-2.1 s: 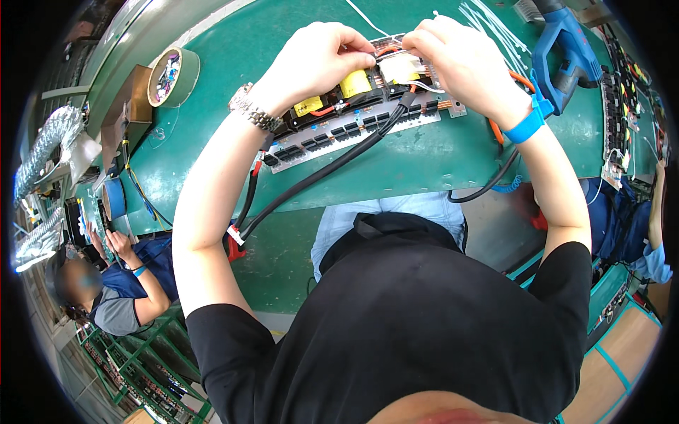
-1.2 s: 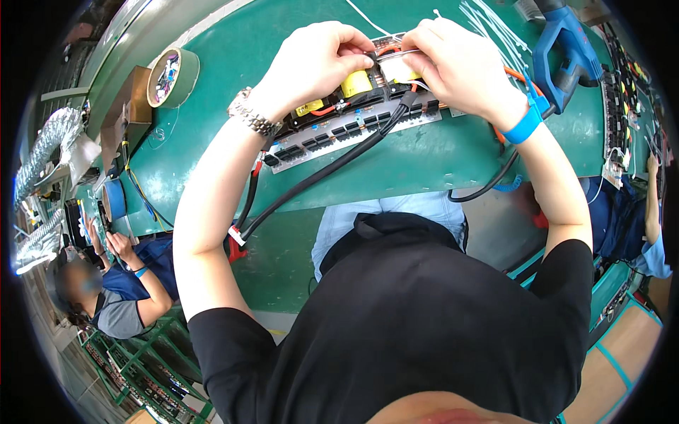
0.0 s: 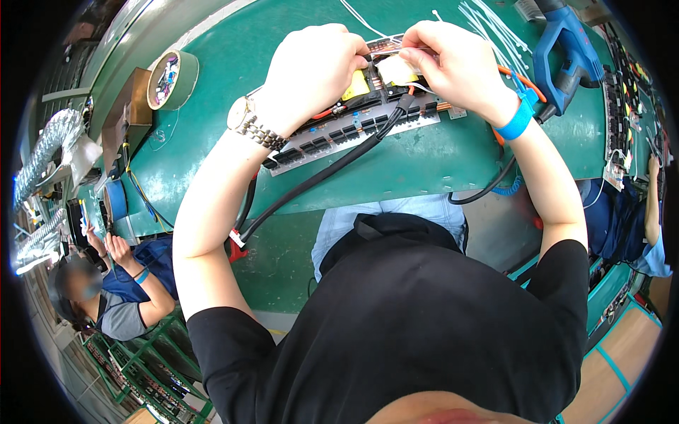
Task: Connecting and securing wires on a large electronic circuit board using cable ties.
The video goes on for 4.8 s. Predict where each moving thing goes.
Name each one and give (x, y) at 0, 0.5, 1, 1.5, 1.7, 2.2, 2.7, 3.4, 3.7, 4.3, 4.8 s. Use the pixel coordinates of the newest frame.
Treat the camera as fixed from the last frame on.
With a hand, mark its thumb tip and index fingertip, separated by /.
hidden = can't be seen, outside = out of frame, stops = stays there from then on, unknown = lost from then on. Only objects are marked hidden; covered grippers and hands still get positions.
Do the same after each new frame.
metal tweezers: (393, 52) (381, 59) (381, 57) (388, 57) (391, 57) (397, 52) (403, 53) (402, 56) (389, 59) (386, 61) (393, 58)
right hand: (405, 51)/(410, 44) (396, 56)/(400, 46) (406, 58)/(404, 49) (418, 57)/(408, 50) (419, 53)/(413, 48) (417, 48)/(416, 41) (414, 54)/(417, 45) (402, 60)/(410, 50) (396, 58)/(410, 50) (391, 62)/(406, 52) (401, 60)/(416, 55)

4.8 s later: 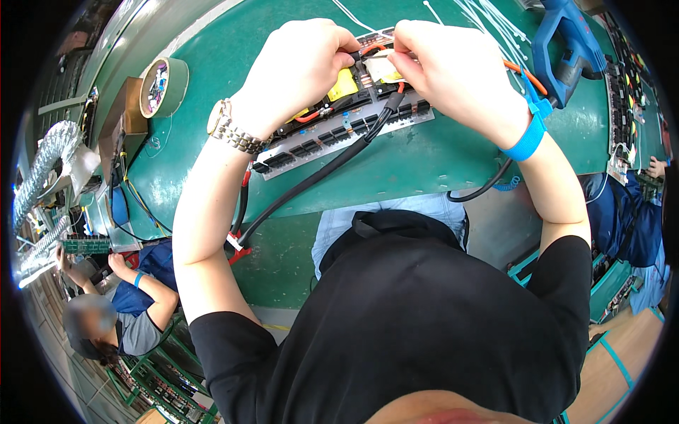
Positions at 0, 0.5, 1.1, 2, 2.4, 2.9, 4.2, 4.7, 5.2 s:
metal tweezers: (382, 54) (390, 51) (377, 55) (392, 46) (378, 49) (375, 44) (386, 45) (397, 44) (386, 49)
right hand: (390, 56)/(406, 49) (394, 51)/(405, 42) (388, 54)/(399, 44) (395, 48)/(403, 35) (397, 45)/(402, 37) (385, 45)/(392, 38) (400, 41)/(405, 34) (401, 45)/(405, 36) (392, 47)/(401, 41)

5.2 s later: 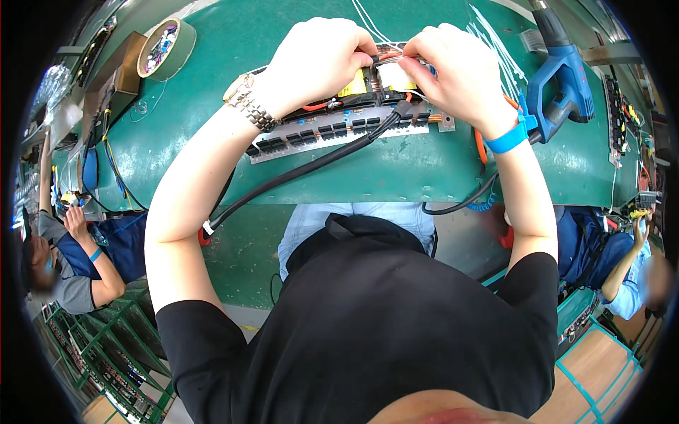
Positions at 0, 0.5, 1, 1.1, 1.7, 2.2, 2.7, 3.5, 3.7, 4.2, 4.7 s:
metal tweezers: (397, 58) (396, 61) (408, 56) (406, 57) (405, 56) (392, 57) (388, 59) (404, 60) (413, 56) (410, 60) (400, 61)
right hand: (403, 59)/(412, 55) (409, 61)/(420, 57) (408, 60)/(419, 53) (404, 61)/(415, 54) (406, 60)/(417, 52) (393, 58)/(403, 51) (403, 60)/(410, 52) (416, 59)/(423, 55) (420, 60)/(425, 52) (412, 66)/(421, 57) (404, 62)/(410, 55)

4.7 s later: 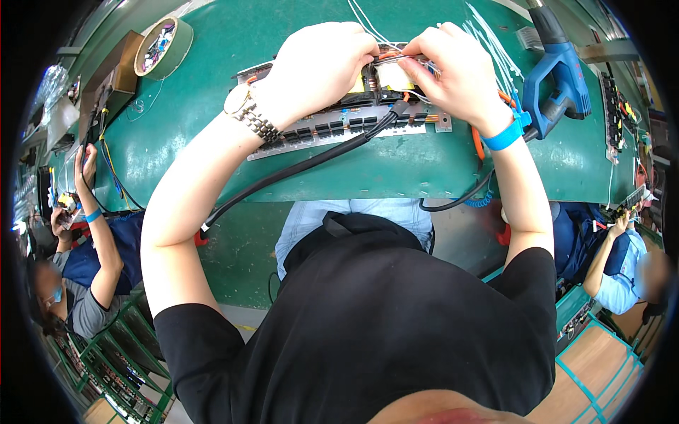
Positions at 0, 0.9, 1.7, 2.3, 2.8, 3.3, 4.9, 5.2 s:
left hand: (367, 59)/(366, 53) (367, 68)/(365, 58) (361, 63)/(362, 55) (360, 58)/(363, 52) (359, 61)/(359, 52) (356, 59)/(358, 50) (354, 51)/(361, 32) (351, 61)/(349, 48)
right hand: (403, 60)/(409, 52) (402, 60)/(410, 59) (423, 68)/(431, 65) (415, 75)/(419, 70) (413, 77)/(414, 71) (402, 77)/(402, 69) (396, 57)/(400, 46) (400, 79)/(401, 72)

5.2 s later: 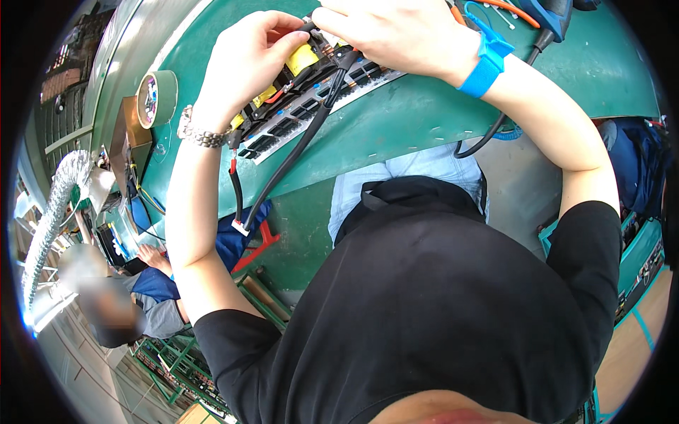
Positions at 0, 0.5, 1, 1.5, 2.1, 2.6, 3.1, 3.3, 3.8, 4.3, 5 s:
metal tweezers: hidden hidden (336, 9) (343, 10) outside (349, 20) (288, 86) (268, 119) (261, 127) (250, 143) (269, 131)
left hand: (301, 37)/(298, 25) (310, 31)/(308, 27) (310, 28)/(302, 22) (316, 27)/(307, 23) (216, 98)/(212, 94) (256, 127)/(240, 118) (259, 130)/(231, 124) (260, 127)/(233, 122) (258, 121)/(242, 124) (257, 122)/(244, 124) (254, 138)/(239, 120)
right hand: (343, 31)/(341, 24) (343, 31)/(340, 21) (363, 17)/(357, 5) (372, 16)/(366, 5) outside (349, 26)/(344, 12) (295, 90)/(292, 77) (278, 126)/(275, 115) (267, 135)/(268, 125) (268, 144)/(258, 138) (273, 137)/(281, 131)

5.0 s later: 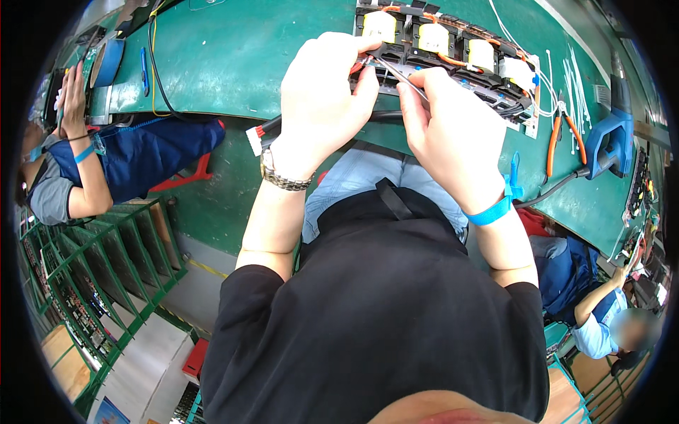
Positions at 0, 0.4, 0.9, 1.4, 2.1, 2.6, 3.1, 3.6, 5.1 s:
metal tweezers: (405, 81) (387, 70) (414, 90) (433, 88) (399, 78) (405, 88) (432, 102) (523, 92) (518, 96)
left hand: (365, 68)/(377, 41) (367, 69)/(377, 42) (380, 67)/(376, 40) (374, 57)/(368, 44) (370, 60)/(366, 47) (361, 69)/(360, 56) (358, 69)/(353, 57) (364, 68)/(357, 45) (467, 73)/(468, 53)
right hand: (403, 88)/(418, 92) (389, 84)/(406, 93) (409, 100)/(424, 97) (430, 100)/(443, 95) (398, 90)/(412, 84) (400, 97)/(410, 87) (423, 112)/(436, 104) (518, 96)/(526, 82) (516, 107)/(526, 96)

